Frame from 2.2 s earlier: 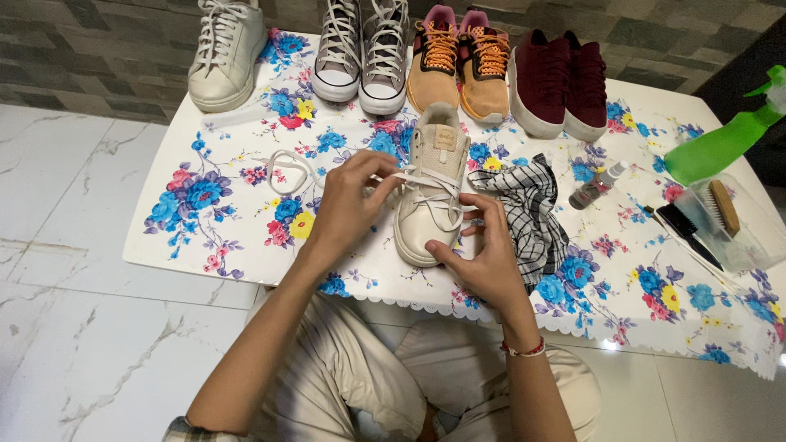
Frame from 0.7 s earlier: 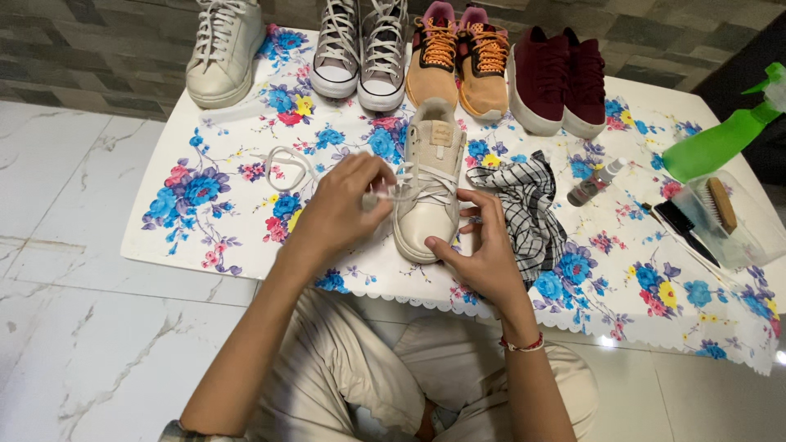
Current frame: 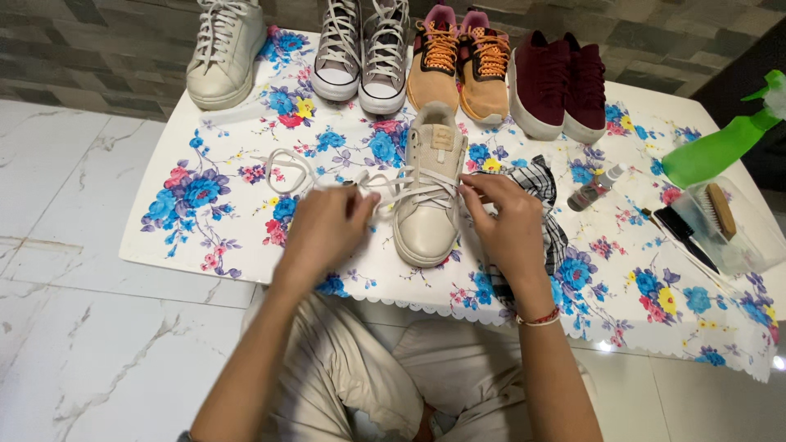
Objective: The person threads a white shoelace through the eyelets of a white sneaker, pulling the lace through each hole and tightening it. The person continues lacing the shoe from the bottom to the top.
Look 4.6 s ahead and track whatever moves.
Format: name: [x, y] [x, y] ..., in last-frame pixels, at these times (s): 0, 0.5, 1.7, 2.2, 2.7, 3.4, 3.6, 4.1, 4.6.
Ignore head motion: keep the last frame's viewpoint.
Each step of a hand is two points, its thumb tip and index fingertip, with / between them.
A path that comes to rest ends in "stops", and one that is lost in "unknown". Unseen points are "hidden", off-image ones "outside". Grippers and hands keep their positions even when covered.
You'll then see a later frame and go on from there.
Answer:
white shoelace: [395, 188] [402, 186] [414, 187] [417, 186] [424, 185] [425, 183] [424, 183] [416, 178] [387, 167]
left hand: [377, 202]/[364, 225] [434, 258]/[398, 216] [433, 262]/[401, 213] [433, 263]/[400, 213] [434, 262]/[400, 213] [432, 262]/[399, 217] [398, 179]/[391, 177] [391, 160]/[394, 162] [279, 122]/[270, 124]
right hand: [463, 187]/[460, 179] [461, 183]/[460, 183] [492, 181]/[490, 177] [466, 187]/[469, 189] [512, 184]/[508, 183] [476, 188]/[476, 183] [470, 190]/[473, 186] [420, 228]/[462, 178] [421, 234]/[462, 182]

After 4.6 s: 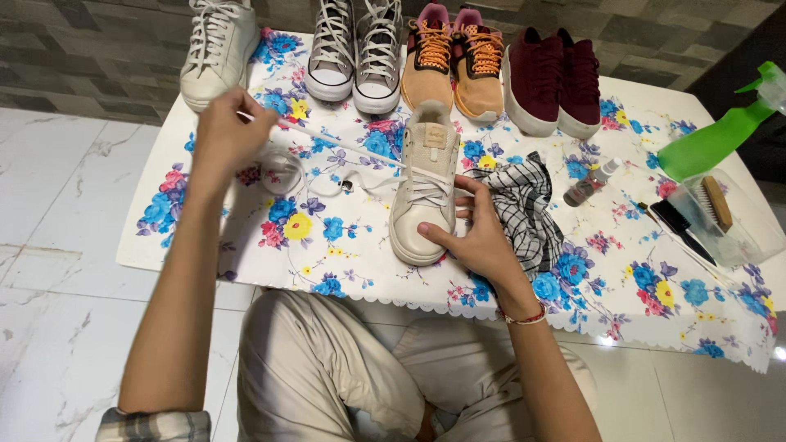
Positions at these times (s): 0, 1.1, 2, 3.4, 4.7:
white shoelace: [383, 166] [395, 170] [370, 170] [403, 173] [426, 182]
left hand: [274, 123]/[264, 125] [363, 151]/[365, 161] [272, 93]/[290, 88] [379, 154]/[380, 162] [438, 162]/[435, 151]
right hand: [417, 232]/[458, 180] [415, 232]/[454, 178] [424, 227]/[451, 178] [416, 232]/[455, 176] [451, 156]/[456, 160]

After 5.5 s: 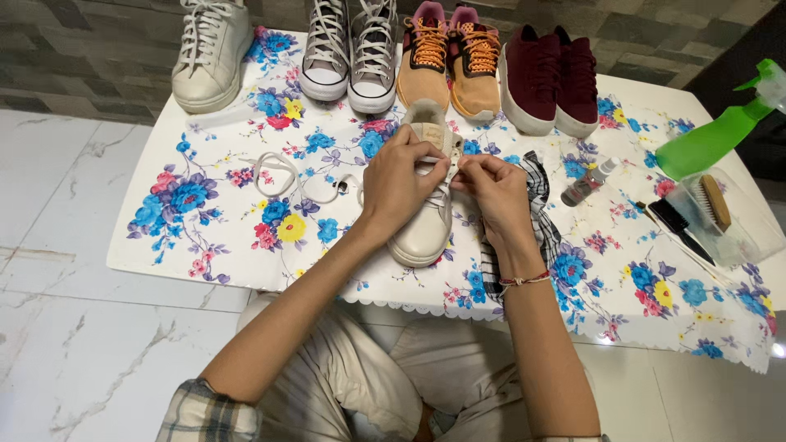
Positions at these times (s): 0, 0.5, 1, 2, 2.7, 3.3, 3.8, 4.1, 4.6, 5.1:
white shoelace: [436, 190] [435, 188] [416, 182] [415, 179] [416, 179] [426, 177] [427, 179] [428, 179] [426, 180] [421, 179]
left hand: [445, 163]/[443, 159] [447, 166]/[447, 164] [387, 148]/[384, 136] [388, 136]/[403, 121] [392, 136]/[404, 122] [402, 135]/[405, 121] [402, 137]/[406, 121] [388, 136]/[406, 121] [371, 136]/[387, 119] [298, 162]/[271, 155]
right hand: [461, 162]/[457, 161] [464, 164]/[454, 163] [474, 163]/[472, 162] [477, 162]/[475, 159] [461, 159]/[461, 196] [501, 148]/[503, 158] [505, 146]/[494, 156] [463, 157]/[464, 160] [474, 157]/[472, 161] [476, 158]/[469, 159]

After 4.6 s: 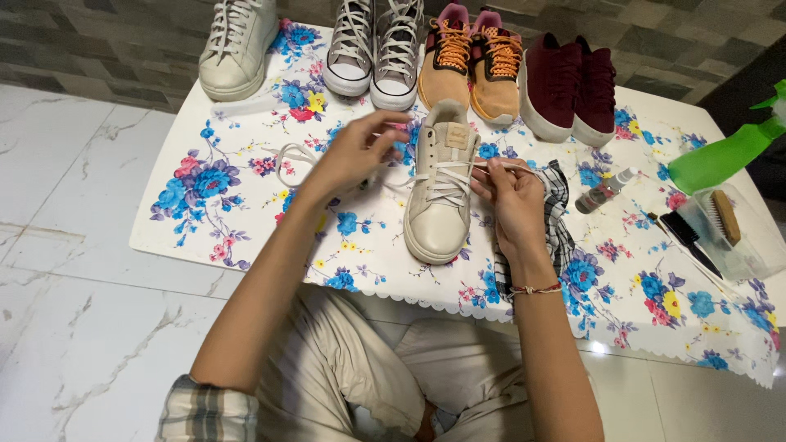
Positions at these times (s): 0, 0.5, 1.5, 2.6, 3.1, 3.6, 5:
left hand: [396, 133]/[412, 117] [319, 155]/[292, 147] [312, 144]/[315, 132] [392, 133]/[395, 126] [387, 133]/[384, 130] [425, 131]/[438, 124] [422, 142]/[421, 129]
right hand: [494, 160]/[491, 164] [496, 161]/[488, 161] [509, 155]/[492, 159] [590, 110]/[570, 97] [520, 137]/[501, 119] [502, 150]/[489, 141] [438, 152]/[437, 146]

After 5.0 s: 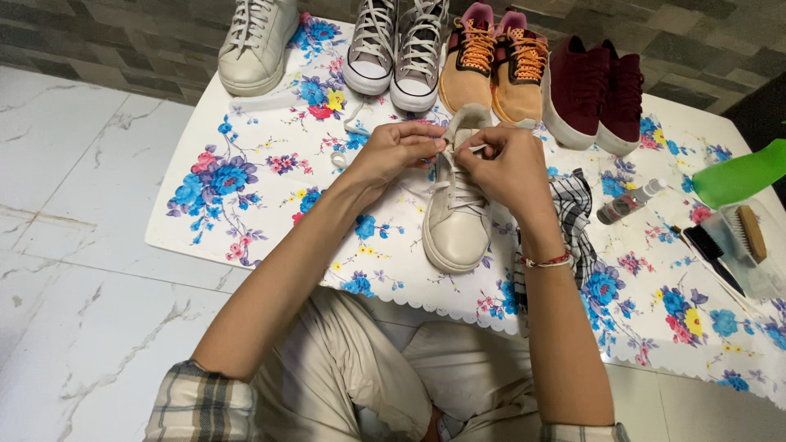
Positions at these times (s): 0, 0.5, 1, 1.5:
white shoelace: [459, 187] [457, 183] [459, 169] [442, 150]
left hand: [444, 146]/[444, 132] [444, 153]/[442, 135] [415, 141]/[412, 123] [351, 112]/[353, 96]
right hand: [461, 157]/[460, 151] [457, 153]/[457, 147] [526, 149]/[524, 117] [464, 210]/[507, 138]

